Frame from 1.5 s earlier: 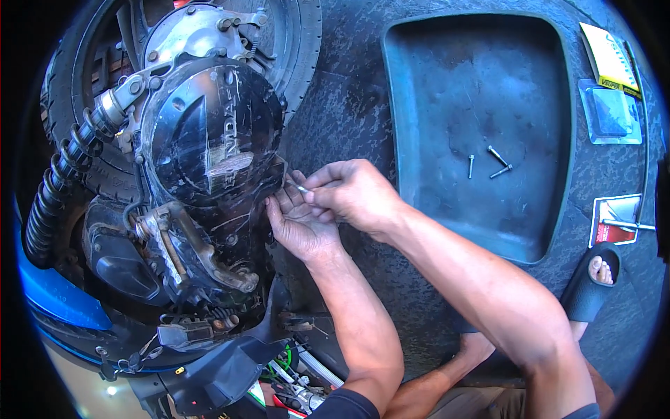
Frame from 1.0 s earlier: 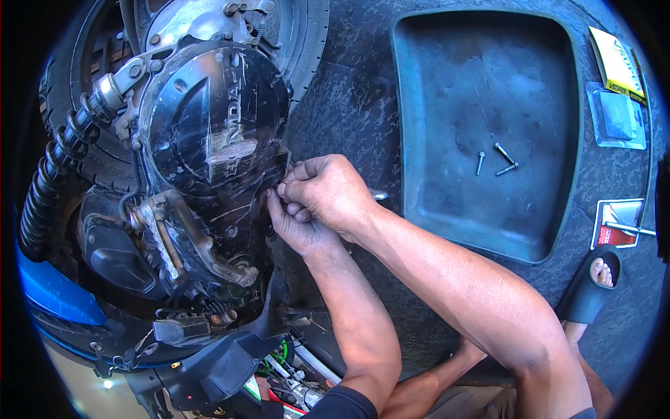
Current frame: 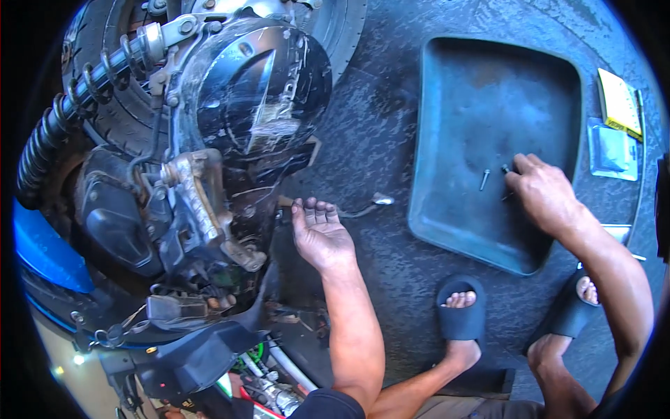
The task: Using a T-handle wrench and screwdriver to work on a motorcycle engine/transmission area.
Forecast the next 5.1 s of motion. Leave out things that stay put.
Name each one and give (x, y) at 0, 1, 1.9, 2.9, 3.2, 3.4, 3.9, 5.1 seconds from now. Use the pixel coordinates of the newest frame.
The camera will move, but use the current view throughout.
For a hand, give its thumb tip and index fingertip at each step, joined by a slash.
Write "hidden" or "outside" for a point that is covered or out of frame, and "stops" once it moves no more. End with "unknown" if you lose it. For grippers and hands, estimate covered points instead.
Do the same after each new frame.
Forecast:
silver flange bolt: (508, 195) (273, 208) (266, 232) (265, 245) hidden hidden hidden hidden
silver flange bolt: (485, 179) (485, 179) (485, 179) (485, 179) (485, 179) (485, 179) (485, 179) (359, 300)
long dark flange bolt: (506, 170) (506, 170) (506, 170) (506, 170) (506, 170) (506, 170) (506, 170) (325, 304)
left hand: (291, 208)/(297, 202) (266, 243)/(272, 226) (259, 248)/(262, 229) (248, 262)/(261, 254) (242, 260)/(252, 253) (239, 256)/(247, 250) (308, 229)/(317, 224) (363, 292)/(366, 283)
right hand: (522, 191)/(516, 184) (283, 213)/(279, 206) (280, 236)/(273, 222) (273, 252)/(278, 253) (269, 262)/(274, 259) (267, 260)/(275, 256) (397, 229)/(394, 220) (339, 288)/(334, 280)

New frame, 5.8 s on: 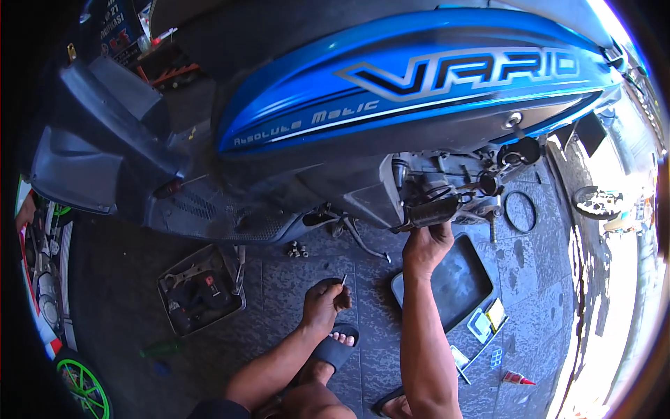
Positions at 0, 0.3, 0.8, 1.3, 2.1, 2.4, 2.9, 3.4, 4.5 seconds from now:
silver flange bolt: (343, 281) (350, 277) (356, 223) (366, 207) (382, 263) (372, 294) (378, 254) hidden hidden
left hand: (338, 286)/(342, 285) (344, 282)/(348, 281) (350, 234)/(356, 234) (357, 211)/(363, 210) (375, 273)/(382, 273) (370, 301)/(377, 303) (352, 214)/(352, 189) (365, 220)/(363, 185) (331, 254)/(331, 241)
right hand: (418, 210)/(423, 202) (426, 208)/(426, 201) (446, 195)/(448, 198) (437, 232)/(437, 244) (380, 283)/(379, 269) (373, 308)/(374, 296) (375, 267)/(376, 261) (378, 205)/(367, 207) (382, 194)/(370, 191)

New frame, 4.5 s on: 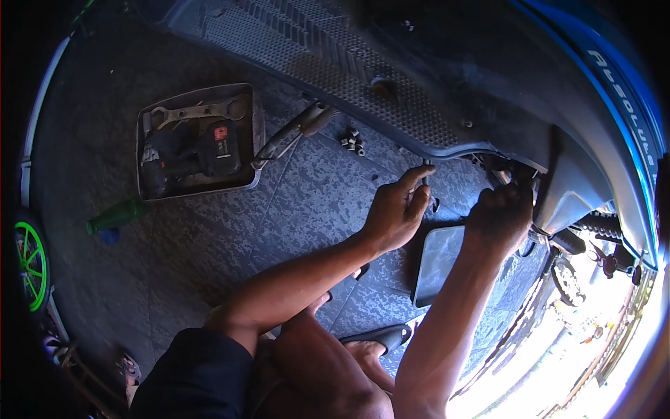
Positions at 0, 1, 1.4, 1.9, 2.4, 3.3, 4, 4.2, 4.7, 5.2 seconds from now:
left hand: (428, 188)/(429, 170) (424, 176)/(432, 172) (421, 171)/(428, 170) (419, 169)/(428, 170) (430, 180)/(433, 161) (488, 154)/(470, 143) (503, 153)/(490, 160) (499, 149)/(482, 155) (490, 155)/(476, 138) (492, 141)/(487, 144)
right hand: (531, 180)/(521, 166) (479, 172)/(471, 162) (468, 158)/(460, 156) (464, 154)/(451, 165) (467, 164)/(462, 163) (465, 166)/(451, 155) (565, 270)/(564, 253) (593, 269)/(594, 238) (600, 234)/(596, 204) (602, 225)/(596, 201)

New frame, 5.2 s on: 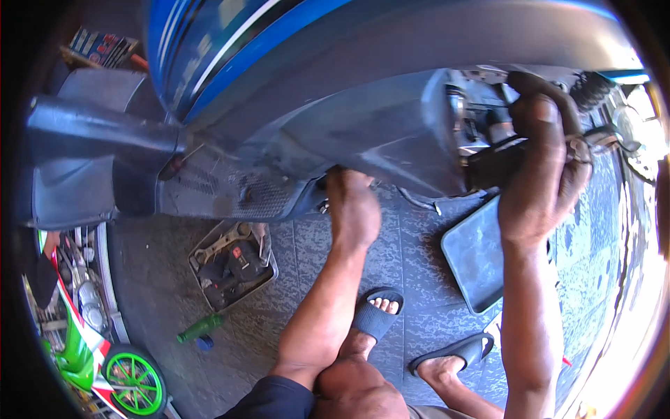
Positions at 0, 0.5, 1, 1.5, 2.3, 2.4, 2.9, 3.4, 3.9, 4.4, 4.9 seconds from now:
T-handle socket wrench: hidden (524, 323) (524, 323) (524, 323) (534, 306) (550, 322) (521, 339) (487, 283) (482, 278) (476, 304) (481, 301)
left hand: (351, 151)/(376, 145) (337, 160)/(341, 137) (340, 131)/(321, 117) (331, 143)/(333, 128) (378, 238)/(379, 238) (391, 243)/(394, 242) (470, 259)/(480, 259) (476, 189)/(491, 195) (490, 277)/(498, 286) (468, 300)/(461, 319) (470, 285)/(458, 304)
right hand: (543, 100)/(511, 76) (558, 251)/(562, 229) (525, 376)/(527, 373) (513, 378)/(516, 375) (512, 324)/(512, 326) (523, 327)/(521, 328) (533, 377)/(520, 369) (480, 334)/(481, 320) (490, 321)/(467, 323) (429, 364)/(438, 340) (436, 358)/(425, 343)

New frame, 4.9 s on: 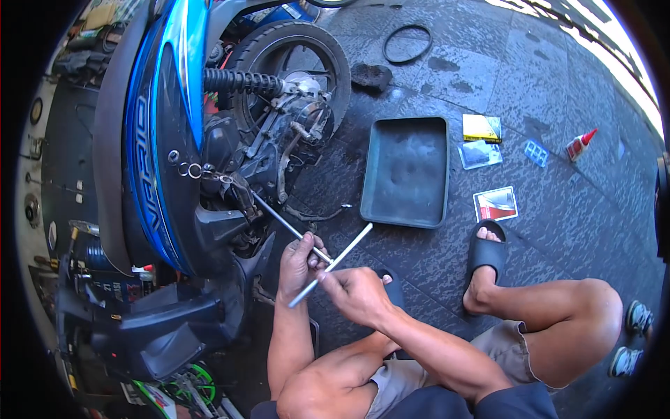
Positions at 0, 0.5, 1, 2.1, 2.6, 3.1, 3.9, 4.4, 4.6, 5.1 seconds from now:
T-handle socket wrench: (296, 234) (297, 233) (295, 231) (303, 228) (304, 221) (300, 211) (305, 226) (297, 248) (288, 263) (284, 266)
left hand: (308, 231)/(321, 244) (297, 227)/(307, 238) (300, 222)/(311, 232) (308, 209)/(316, 216) (306, 204)/(317, 210) (263, 245)/(287, 223) (257, 207)/(254, 199) (324, 255)/(339, 268) (317, 264)/(335, 275) (311, 262)/(323, 271)
right hand: (324, 280)/(329, 278) (342, 279)/(336, 244) (345, 282)/(331, 258) (366, 275)/(363, 265) (323, 261)/(319, 211) (386, 197)/(381, 186) (324, 260)/(336, 248) (337, 262)/(330, 277) (347, 315)/(345, 291) (341, 321)/(323, 298)

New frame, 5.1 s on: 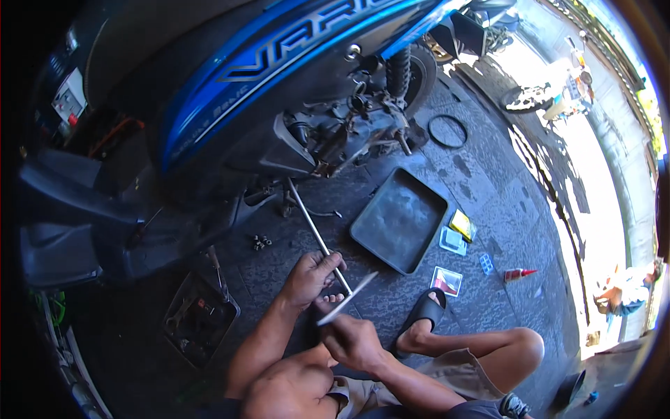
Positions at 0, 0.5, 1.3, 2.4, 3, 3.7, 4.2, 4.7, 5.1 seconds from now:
T-handle socket wrench: (323, 247) (324, 243) (324, 242) (322, 237) (334, 251) (302, 248) (300, 250) (323, 238) (334, 234)
left hand: (338, 255)/(343, 270) (337, 249)/(341, 264) (330, 235)/(335, 250) (448, 256)/(429, 228) (322, 201)/(315, 196) (273, 190)/(274, 191) (277, 193)/(271, 180) (300, 187)/(300, 184) (352, 251)/(354, 268)
right hand: (339, 326)/(336, 296) (342, 314)/(350, 286) (354, 307)/(363, 282) (355, 271)/(345, 256) (349, 277)/(337, 270) (320, 279)/(319, 268) (322, 279)/(319, 270) (344, 267)/(344, 257) (347, 278)/(336, 286)

